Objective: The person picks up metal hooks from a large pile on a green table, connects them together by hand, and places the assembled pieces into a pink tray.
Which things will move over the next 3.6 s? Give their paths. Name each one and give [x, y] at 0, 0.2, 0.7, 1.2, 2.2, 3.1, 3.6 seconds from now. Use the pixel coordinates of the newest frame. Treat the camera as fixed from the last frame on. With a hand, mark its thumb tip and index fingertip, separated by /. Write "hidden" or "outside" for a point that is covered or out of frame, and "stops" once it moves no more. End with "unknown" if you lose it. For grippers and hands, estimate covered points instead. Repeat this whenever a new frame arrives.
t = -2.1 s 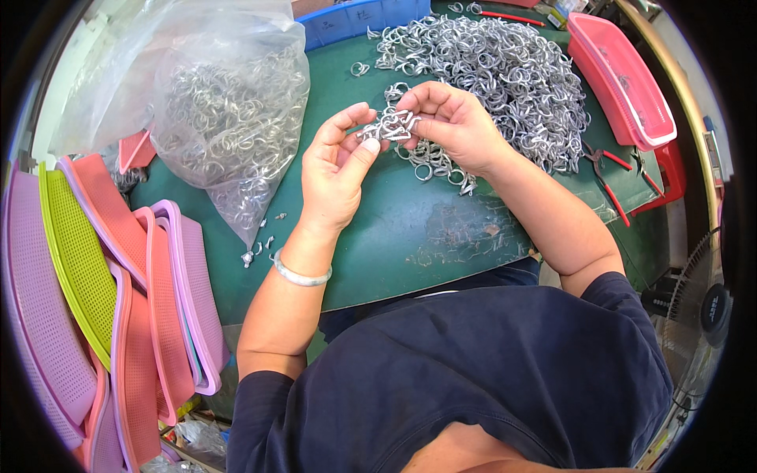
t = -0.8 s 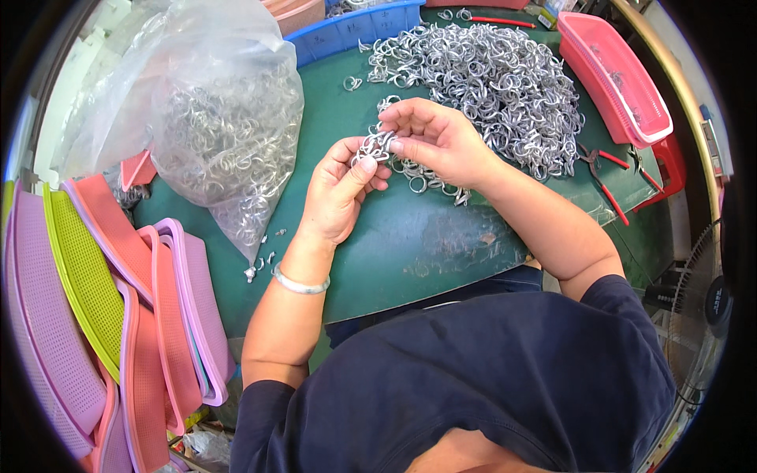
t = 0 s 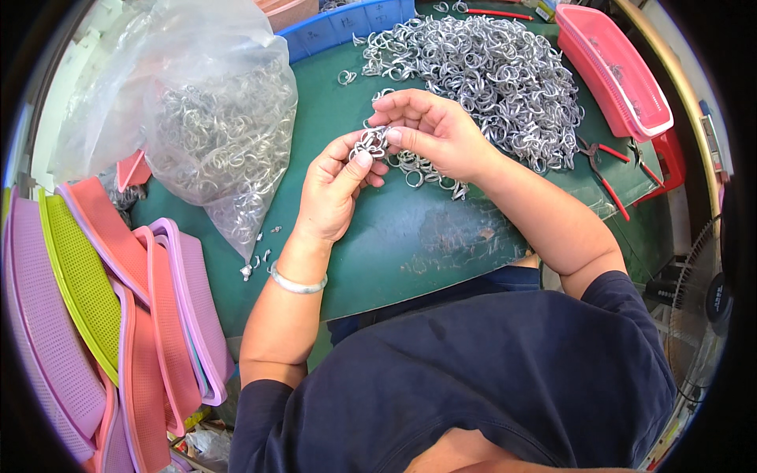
left hand: [367, 154]/[375, 136] [361, 150]/[373, 134] [353, 149]/[369, 132] [357, 150]/[376, 135] [362, 152]/[378, 136] [380, 165]/[381, 139] [366, 160]/[376, 139]

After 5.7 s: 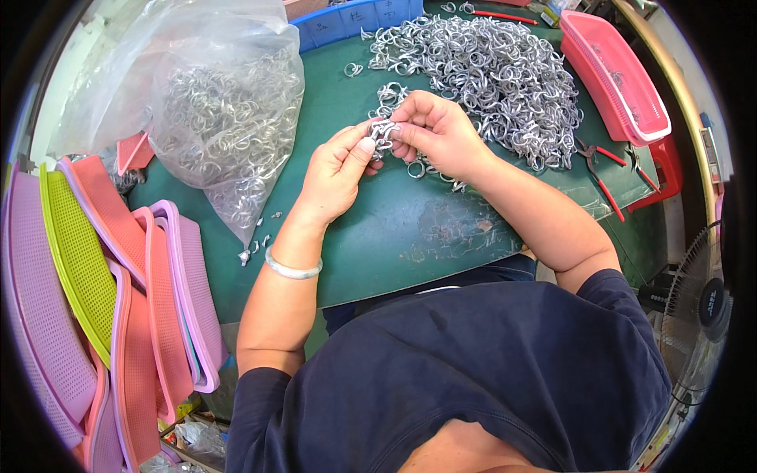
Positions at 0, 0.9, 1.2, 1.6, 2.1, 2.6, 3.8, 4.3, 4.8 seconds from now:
tangled bunch of silver metal hooks: [382, 135] [378, 119] [377, 115] [379, 116] [379, 120] [381, 119] [321, 198] [338, 205] [333, 201]
left hand: [371, 139]/[380, 120] [349, 129]/[366, 119] [354, 133]/[363, 113] [361, 137]/[358, 109] [368, 141]/[363, 110] [358, 134]/[361, 115] [314, 194]/[312, 193] [310, 193]/[316, 194] [311, 199]/[319, 203]
right hand: [395, 129]/[393, 126] [401, 108]/[398, 110] [405, 104]/[400, 106] [402, 107]/[399, 108] [397, 120]/[391, 104] [399, 128]/[402, 106] [388, 192]/[377, 176] [359, 229]/[341, 181] [360, 207]/[337, 181]

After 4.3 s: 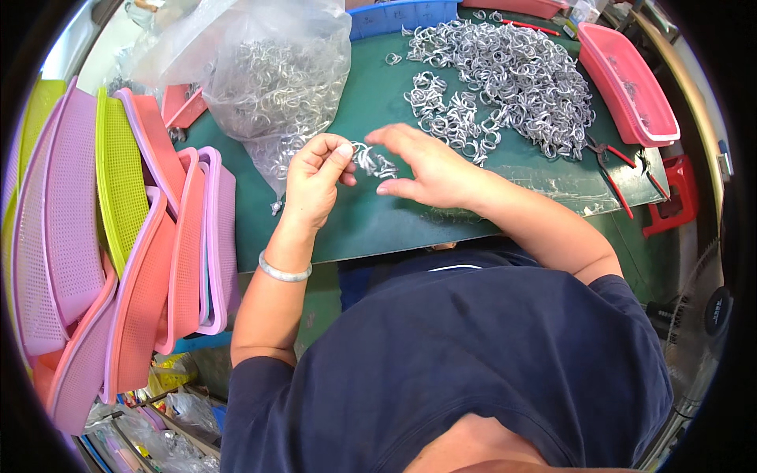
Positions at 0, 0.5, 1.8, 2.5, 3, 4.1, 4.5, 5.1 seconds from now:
tangled bunch of silver metal hooks: [371, 161] [366, 159] [367, 172] [364, 156] [367, 156] [369, 165] [354, 171] [368, 164]
left hand: [349, 147]/[353, 149] [347, 155]/[354, 160] [351, 173]/[361, 164] [354, 163]/[357, 154] [358, 158]/[361, 157] [359, 169]/[353, 175] [332, 159]/[338, 164] [353, 159]/[362, 167]
right hand: [387, 184]/[377, 139] [390, 168]/[372, 142] [384, 163]/[378, 156] [372, 143]/[361, 135] [375, 163]/[363, 148] [380, 170]/[364, 155] [380, 177]/[363, 155] [385, 163]/[367, 151]

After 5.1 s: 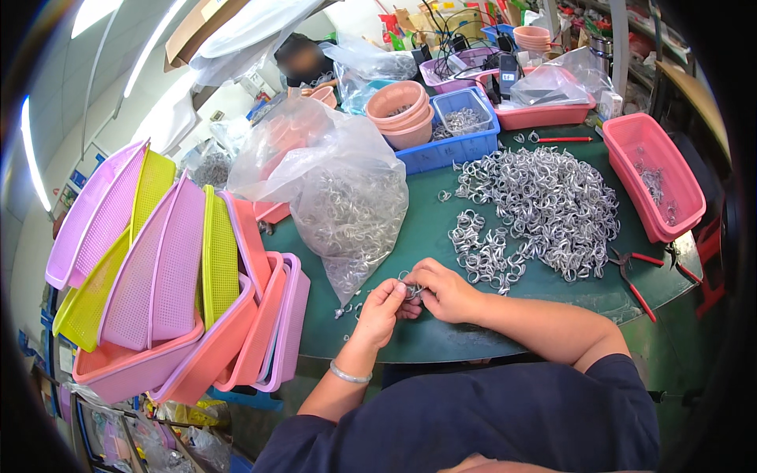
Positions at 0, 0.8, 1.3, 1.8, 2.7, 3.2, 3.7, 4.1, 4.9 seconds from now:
left hand: [401, 286]/[407, 294] [401, 289]/[402, 281] [400, 295]/[400, 290] [405, 291]/[405, 289] [407, 299]/[407, 300] [415, 299]/[412, 294] [405, 301]/[405, 300] [399, 294]/[401, 298] [390, 286]/[397, 287]

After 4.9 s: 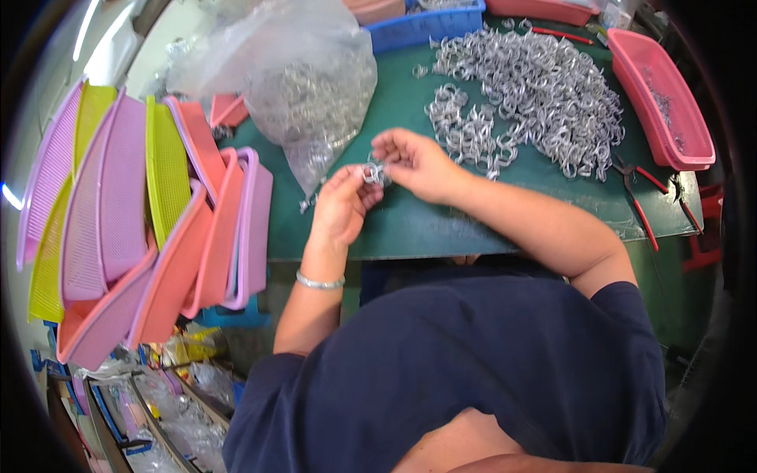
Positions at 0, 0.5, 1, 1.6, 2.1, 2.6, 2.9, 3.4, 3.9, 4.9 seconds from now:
left hand: [358, 171]/[366, 171] [357, 173]/[363, 172] [366, 172]/[372, 178] [373, 191]/[371, 174] [377, 177]/[372, 168] [372, 169]/[373, 169] [374, 174]/[373, 173] [363, 165]/[362, 160] [372, 168]/[372, 157] [367, 172]/[364, 159]
right hand: [386, 169]/[375, 150] [389, 165]/[376, 153] [393, 171]/[379, 165] [390, 166]/[378, 160] [387, 174]/[374, 153] [385, 175]/[373, 151] [384, 173]/[379, 162] [384, 165]/[381, 161] [387, 159]/[382, 161] [387, 170]/[376, 151]

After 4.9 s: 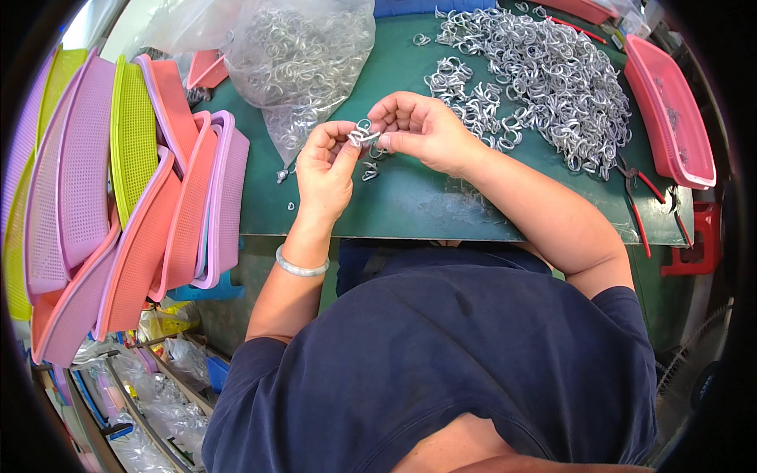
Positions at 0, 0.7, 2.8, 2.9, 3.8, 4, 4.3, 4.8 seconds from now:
tangled bunch of silver metal hooks: [363, 136] [365, 136] [369, 136] [370, 137] [367, 134] [394, 124] [461, 100] [522, 105]
left hand: [357, 140]/[355, 126] [354, 148]/[349, 130] [350, 127]/[356, 138] [351, 127]/[358, 140] [358, 123]/[375, 137] [381, 107]/[390, 122] [441, 84]/[447, 101] [507, 102]/[510, 101]
right hand: [381, 140]/[370, 118] [380, 139]/[373, 117] [384, 126]/[377, 117] [385, 125]/[378, 117] [386, 125]/[374, 119] [412, 122]/[397, 107] [483, 107]/[472, 75] [538, 116]/[538, 83]

